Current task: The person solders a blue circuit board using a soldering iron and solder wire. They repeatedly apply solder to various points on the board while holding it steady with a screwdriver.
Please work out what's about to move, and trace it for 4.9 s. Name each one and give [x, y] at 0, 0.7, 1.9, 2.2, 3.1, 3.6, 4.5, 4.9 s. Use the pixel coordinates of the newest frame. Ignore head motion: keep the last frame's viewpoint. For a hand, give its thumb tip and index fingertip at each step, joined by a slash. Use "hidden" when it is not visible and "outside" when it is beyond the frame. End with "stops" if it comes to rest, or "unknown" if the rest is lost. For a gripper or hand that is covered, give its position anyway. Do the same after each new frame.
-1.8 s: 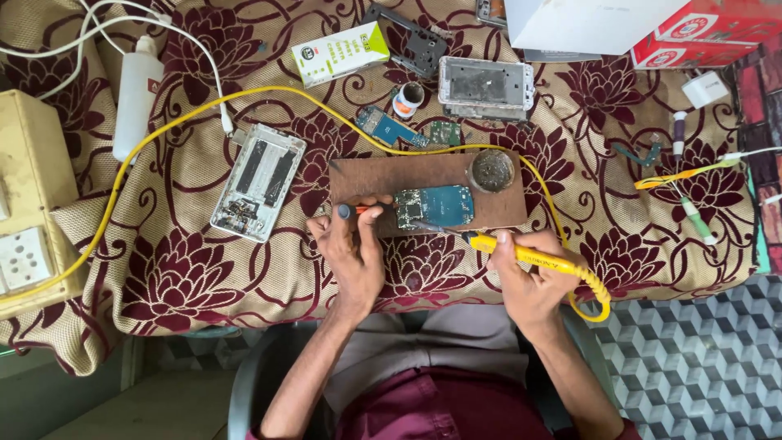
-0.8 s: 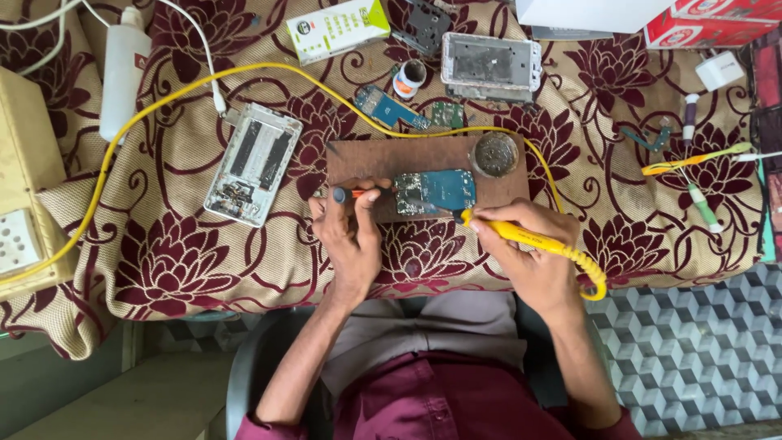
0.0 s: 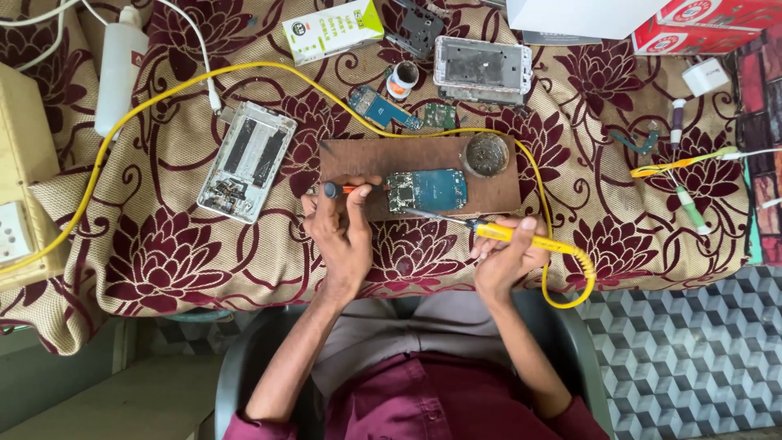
yellow soldering iron: [503, 233] [505, 222] [497, 176] [506, 187] [510, 218] [501, 212] [502, 206] [504, 199]
right hand: [530, 223]/[503, 226] [512, 199]/[503, 223] [483, 156]/[494, 185] [517, 167]/[508, 185] [531, 201]/[511, 215] [497, 185]/[503, 210] [499, 183]/[506, 209] [514, 174]/[508, 203]

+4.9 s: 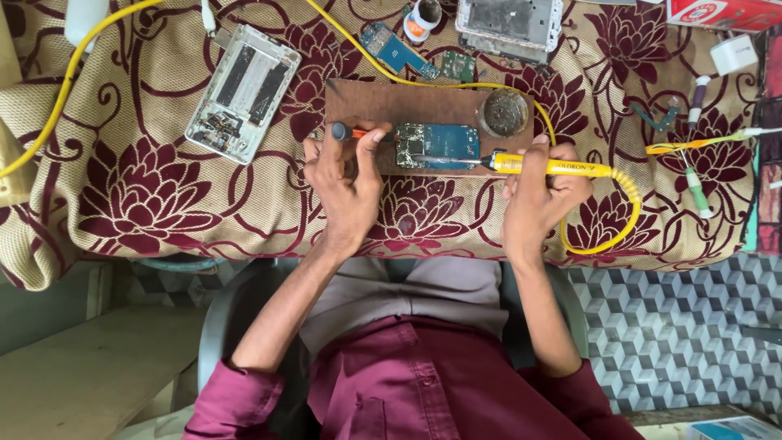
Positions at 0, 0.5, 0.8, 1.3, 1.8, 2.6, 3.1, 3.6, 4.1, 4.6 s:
yellow soldering iron: [523, 165] [523, 161] [522, 157] [522, 152] [522, 154] [589, 188] [567, 234] [531, 202] [535, 206] [525, 208]
orange and black screwdriver: [358, 133] [360, 130] [359, 130] [360, 129] [358, 130] [354, 127] [351, 131] [345, 130] stops
left hand: [370, 132]/[375, 132] [370, 130]/[377, 129] [370, 130]/[375, 129] [371, 130]/[373, 127] [371, 132]/[376, 129] [367, 127]/[369, 121] [366, 128]/[366, 125] [352, 127]/[354, 125] stops
right hand: [537, 140]/[526, 170] [536, 137]/[525, 167] [532, 133]/[529, 165] [532, 130]/[527, 161] [529, 141]/[531, 168] [615, 184]/[589, 178] [558, 235]/[559, 220] [532, 200]/[531, 193] [535, 207]/[535, 195] [522, 210]/[526, 197]

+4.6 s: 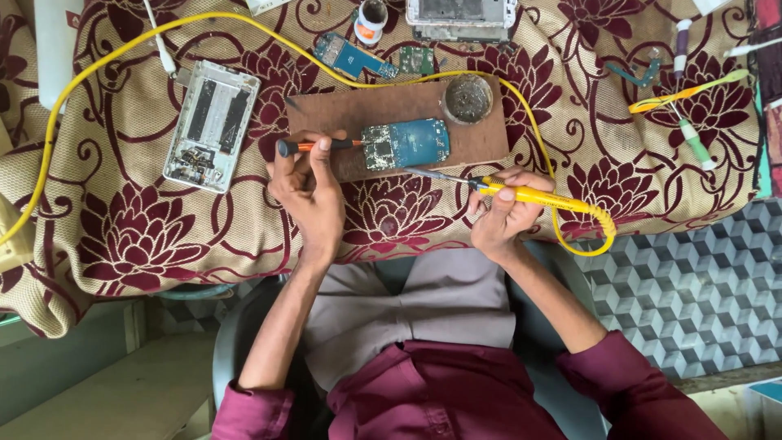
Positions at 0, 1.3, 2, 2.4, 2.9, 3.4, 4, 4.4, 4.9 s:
yellow soldering iron: [508, 191] [516, 183] [521, 181] [532, 176] [532, 173] [538, 172] [544, 181] [545, 182] [547, 176]
right hand: [504, 194]/[509, 180] [517, 178]/[520, 171] [525, 172]/[525, 170] [538, 168]/[536, 166] [542, 166]/[537, 163] [548, 163]/[543, 161] [552, 172]/[554, 171] [557, 173]/[556, 170] [555, 165]/[556, 163]

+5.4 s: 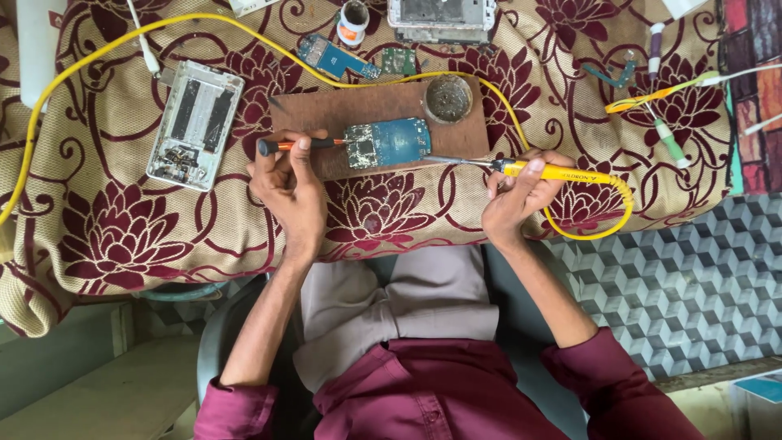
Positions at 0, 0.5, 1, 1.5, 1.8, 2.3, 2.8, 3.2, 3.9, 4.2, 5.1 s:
right hand: [538, 163]/[536, 159] [535, 168]/[533, 165] [538, 162]/[536, 162] [542, 165]/[538, 164] [540, 163]/[539, 161] [544, 165]/[541, 162] [556, 156]/[550, 155] stops

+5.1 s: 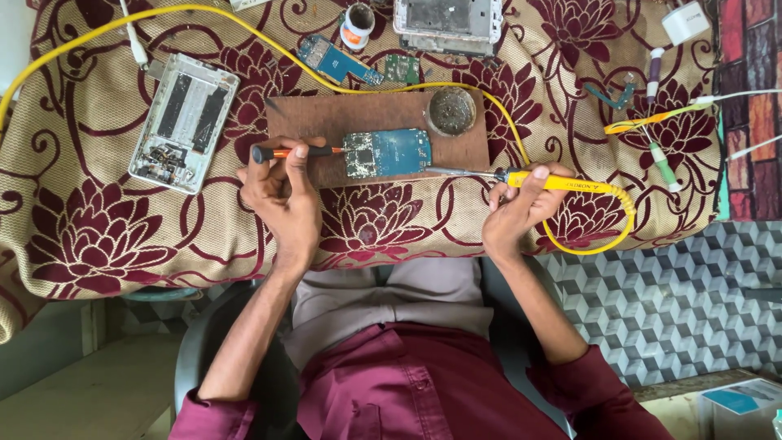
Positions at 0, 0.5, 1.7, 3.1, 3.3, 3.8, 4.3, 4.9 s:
yellow soldering iron: [534, 181] [534, 181] [512, 144] [515, 150] [507, 155] [506, 146] [523, 152] [531, 170]
right hand: [546, 173]/[540, 168] [545, 172]/[539, 169] [481, 134]/[495, 142] [483, 143]/[499, 130] [505, 155]/[492, 145] [477, 148]/[488, 142] [496, 149]/[511, 147] [529, 144]/[533, 167]

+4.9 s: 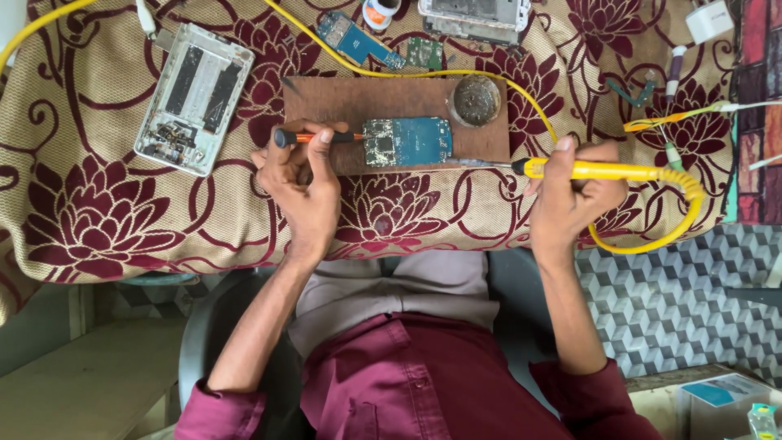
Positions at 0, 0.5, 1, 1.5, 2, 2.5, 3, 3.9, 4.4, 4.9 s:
yellow soldering iron: [562, 169] [556, 164] [523, 201] [483, 225] [485, 211] [487, 187] [481, 198] [488, 190] [494, 141] [494, 130]
right hand: [563, 142]/[564, 165] [578, 143]/[555, 154] [544, 207]/[535, 189] [483, 237]/[498, 217] [492, 219]/[495, 201] [485, 171]/[495, 182] [480, 180]/[487, 197] [498, 178]/[492, 184] [489, 120]/[496, 141] [488, 109]/[490, 130]

